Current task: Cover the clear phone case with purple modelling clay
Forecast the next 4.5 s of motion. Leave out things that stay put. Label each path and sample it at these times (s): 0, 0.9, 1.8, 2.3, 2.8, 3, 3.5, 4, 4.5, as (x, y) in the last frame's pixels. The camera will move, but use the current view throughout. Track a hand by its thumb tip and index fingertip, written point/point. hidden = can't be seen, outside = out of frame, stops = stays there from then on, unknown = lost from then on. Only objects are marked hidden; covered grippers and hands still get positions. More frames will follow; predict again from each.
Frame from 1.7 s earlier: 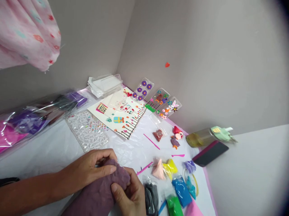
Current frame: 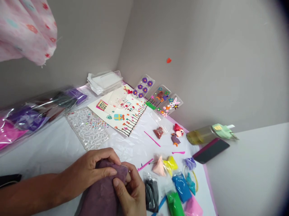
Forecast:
phone case covered in purple clay: (102, 196) (101, 198) (101, 200) (104, 198) (104, 197) (104, 195) (107, 187) (112, 178) (111, 172)
left hand: (116, 170)/(118, 170) (118, 161)/(118, 163) (120, 165)/(116, 170) (118, 176)/(122, 158) (117, 180)/(122, 165) (118, 178)/(124, 161) (117, 176)/(125, 159) (117, 179)/(125, 158) (117, 177)/(125, 152)
right hand: (116, 178)/(117, 168) (115, 178)/(115, 170) (115, 180)/(116, 169) (119, 177)/(121, 169) (123, 173)/(125, 161) (120, 176)/(123, 163) (117, 180)/(123, 157) (113, 184)/(122, 157) (115, 183)/(120, 162)

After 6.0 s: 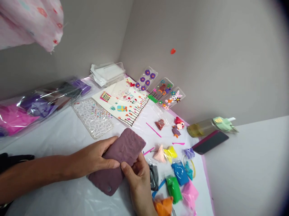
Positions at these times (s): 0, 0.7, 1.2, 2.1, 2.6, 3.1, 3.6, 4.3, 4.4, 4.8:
phone case covered in purple clay: (117, 161) (115, 155) (115, 155) (117, 154) (119, 154) (123, 150) (122, 146) stops
left hand: (122, 165)/(129, 146) (121, 157)/(122, 147) (120, 161)/(125, 147) (120, 160)/(127, 146) (123, 161)/(129, 148) (122, 167)/(129, 146) (122, 164)/(129, 141) (120, 160)/(128, 143) (120, 159)/(129, 143) (121, 157)/(130, 140)
right hand: (122, 161)/(125, 146) (116, 168)/(122, 151) (121, 162)/(121, 153) (115, 167)/(122, 153) (119, 163)/(123, 152) (119, 163)/(122, 150) (116, 166)/(121, 158) (113, 168)/(119, 151) (114, 166)/(119, 150) (122, 162)/(122, 145)

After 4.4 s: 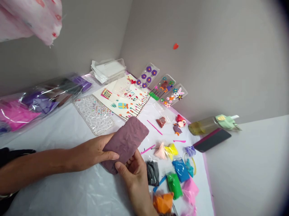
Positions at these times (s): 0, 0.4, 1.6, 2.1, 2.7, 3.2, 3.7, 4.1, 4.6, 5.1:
phone case covered in purple clay: (123, 144) (123, 142) (124, 146) (123, 149) (123, 150) (124, 152) (121, 154) (118, 155) (116, 158) (116, 157)
left hand: (121, 155)/(130, 140) (122, 153)/(131, 137) (120, 163)/(131, 147) (122, 163)/(133, 144) (122, 167)/(131, 149) (118, 174)/(130, 153) (122, 159)/(127, 148) (123, 156)/(124, 148) (121, 158)/(126, 148) (123, 157)/(127, 145)
right hand: (115, 162)/(120, 147) (123, 158)/(123, 142) (121, 159)/(123, 144) (124, 158)/(125, 144) (128, 155)/(129, 143) (129, 155)/(129, 143) (128, 155)/(129, 143) (125, 157)/(127, 145) (129, 155)/(129, 144) (132, 152)/(131, 149)

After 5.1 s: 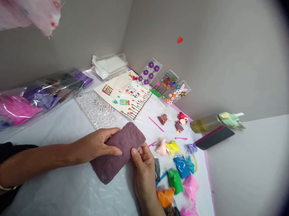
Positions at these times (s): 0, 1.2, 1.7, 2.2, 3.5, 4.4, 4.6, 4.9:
left hand: (125, 152)/(128, 141) (123, 155)/(127, 141) (124, 146)/(128, 135) (123, 148)/(127, 137) (122, 147)/(126, 136) (124, 139)/(126, 134) stops
right hand: (133, 148)/(132, 145) (117, 157)/(121, 145) stops

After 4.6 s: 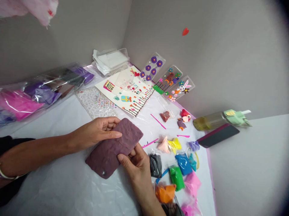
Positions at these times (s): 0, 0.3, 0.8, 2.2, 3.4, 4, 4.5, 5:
phone case covered in purple clay: (114, 148) (116, 148) (117, 147) (121, 144) stops
left hand: (125, 133)/(127, 129) (125, 133)/(128, 129) (124, 139)/(129, 131) (122, 146)/(128, 138) (120, 149)/(126, 142) (119, 147)/(128, 143) (121, 147)/(128, 142) unknown
right hand: (118, 155)/(121, 140) (119, 153)/(122, 139) (120, 153)/(123, 139) (127, 149)/(128, 139) (127, 148)/(128, 142) (127, 147)/(129, 139) stops

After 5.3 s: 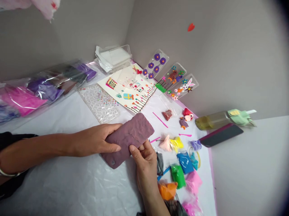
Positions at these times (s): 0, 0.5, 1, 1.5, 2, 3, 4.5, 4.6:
phone case covered in purple clay: (126, 141) (127, 141) (126, 140) (135, 136) hidden hidden hidden hidden
left hand: (122, 149)/(129, 138) (117, 152)/(129, 139) (117, 154)/(132, 137) (121, 143)/(131, 123) unknown
right hand: (131, 145)/(132, 135) (131, 144)/(133, 134) (131, 145)/(132, 136) (137, 144)/(138, 138) unknown

